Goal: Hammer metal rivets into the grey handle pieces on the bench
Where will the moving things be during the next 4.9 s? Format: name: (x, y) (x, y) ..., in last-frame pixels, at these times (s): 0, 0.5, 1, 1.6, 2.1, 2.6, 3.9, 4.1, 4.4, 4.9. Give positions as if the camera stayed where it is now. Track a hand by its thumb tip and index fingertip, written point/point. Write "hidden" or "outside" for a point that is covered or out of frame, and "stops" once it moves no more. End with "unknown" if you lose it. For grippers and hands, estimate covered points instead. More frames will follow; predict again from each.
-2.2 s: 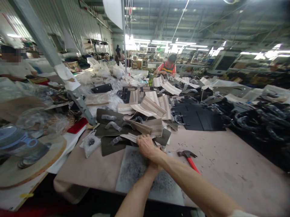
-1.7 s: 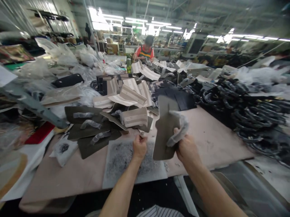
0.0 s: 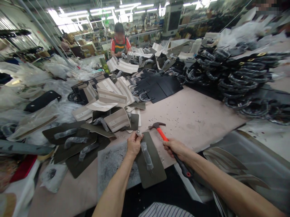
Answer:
red-handled claw hammer: (166, 140) (160, 133) (163, 124) (171, 120) (168, 141) (168, 141) (166, 146) (165, 142) (164, 126) (158, 134)
metal rivet punch: (139, 134) (139, 133) (140, 135) (141, 136) (140, 136) (123, 131) (134, 137) (135, 137) (137, 140) (137, 140)
grey panel with wrapped handle: (149, 159) (149, 159) (149, 159) (149, 159) (151, 160) (147, 151) (148, 164) stops
left hand: (141, 136)/(142, 135) (142, 135)/(142, 134) (142, 137)/(143, 135) (142, 138)/(144, 135) (143, 137)/(143, 134) (129, 133)/(127, 131) (138, 139)/(138, 138) (139, 139)/(138, 137) (139, 142)/(140, 140) (139, 143)/(141, 141)
right hand: (161, 142)/(164, 144) (161, 137)/(165, 143) (165, 127)/(171, 132) (169, 126)/(172, 131) (152, 157)/(143, 152) (149, 148)/(149, 143) (163, 147)/(163, 151) (161, 143)/(163, 148) (163, 133)/(167, 140) (161, 141)/(166, 145)

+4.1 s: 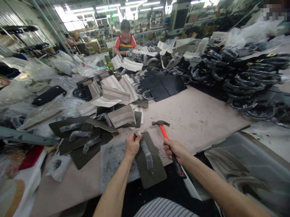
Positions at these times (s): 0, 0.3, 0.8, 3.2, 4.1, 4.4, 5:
red-handled claw hammer: (167, 139) (168, 122) (161, 131) (161, 134) stops
metal rivet punch: (137, 133) (139, 136) (140, 136) hidden (119, 142) (132, 128) (137, 131)
grey panel with wrapped handle: (122, 116) (122, 116) (122, 116) (112, 118) (146, 150) (146, 156) (147, 158)
right hand: (164, 140)/(165, 145) (167, 128)/(171, 135) (164, 137)/(168, 141) (107, 117)/(108, 108) (158, 164)/(145, 152) (154, 178)/(145, 163) (158, 178)/(147, 164)

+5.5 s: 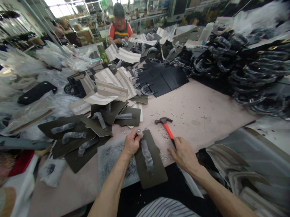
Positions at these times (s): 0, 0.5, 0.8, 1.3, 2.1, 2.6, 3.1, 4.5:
red-handled claw hammer: (171, 135) (169, 134) (162, 138) (165, 140) (172, 136) (172, 136) (172, 136) (176, 138)
metal rivet punch: (139, 133) (140, 135) (140, 136) (140, 134) (127, 128) (136, 131) (138, 134) (143, 138)
grey panel with wrapped handle: (149, 159) (149, 159) (149, 159) (149, 159) (145, 157) (152, 162) (152, 162) outside
left hand: (141, 135)/(143, 133) (141, 138)/(143, 137) (141, 138)/(143, 137) (141, 138)/(144, 136) (132, 128)/(131, 127) (142, 133)/(140, 131) (142, 137)/(141, 134) (144, 141)/(147, 140)
right hand: (171, 147)/(170, 140) (168, 137)/(169, 142) (167, 139)/(172, 143) (168, 146)/(172, 150) (153, 154)/(150, 152) (146, 151)/(147, 148) (143, 155)/(147, 144) (172, 147)/(176, 151)

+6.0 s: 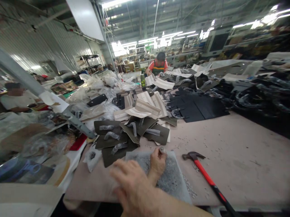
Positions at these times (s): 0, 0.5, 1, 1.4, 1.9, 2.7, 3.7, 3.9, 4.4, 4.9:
red-handled claw hammer: (207, 177) (207, 177) (207, 177) (207, 177) (207, 177) (207, 177) (217, 155) (201, 157) (206, 167) (215, 174)
metal rivet punch: (161, 151) (158, 151) (155, 151) (156, 146) (169, 149) (169, 150) (173, 152) stops
grey panel with wrapped handle: (131, 131) (132, 133) (170, 147) (175, 180) (179, 183) (180, 183) (181, 185) stops

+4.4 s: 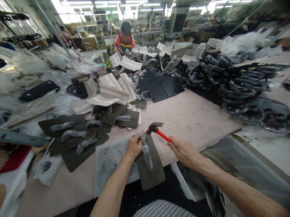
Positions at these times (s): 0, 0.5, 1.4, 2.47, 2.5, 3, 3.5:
red-handled claw hammer: (167, 139) (173, 143) (173, 143) (171, 144) (170, 144) (164, 137) (161, 143)
metal rivet punch: (142, 136) (141, 137) (132, 130) (141, 135) (142, 134) (143, 137) (142, 139)
left hand: (143, 140)/(146, 137) (144, 138)/(144, 136) (137, 133)/(135, 131) (144, 138)/(144, 136) (144, 138)/(145, 137) (143, 141)/(145, 140) (144, 141)/(146, 139)
right hand: (169, 144)/(169, 146) (151, 165)/(143, 161) (146, 142)/(151, 149) (170, 147)/(172, 147) (170, 147)/(172, 148) (164, 144)/(167, 147) (164, 142)/(169, 146)

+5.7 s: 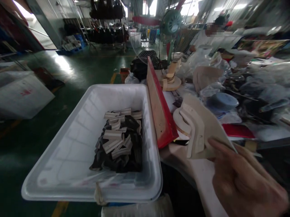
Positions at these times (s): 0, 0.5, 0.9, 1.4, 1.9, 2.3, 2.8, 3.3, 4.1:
grey panel with wrapped handle: (203, 128) (129, 130) hidden hidden hidden hidden hidden hidden hidden
right hand: (220, 157)/(212, 139) (174, 175)/(163, 171) unknown

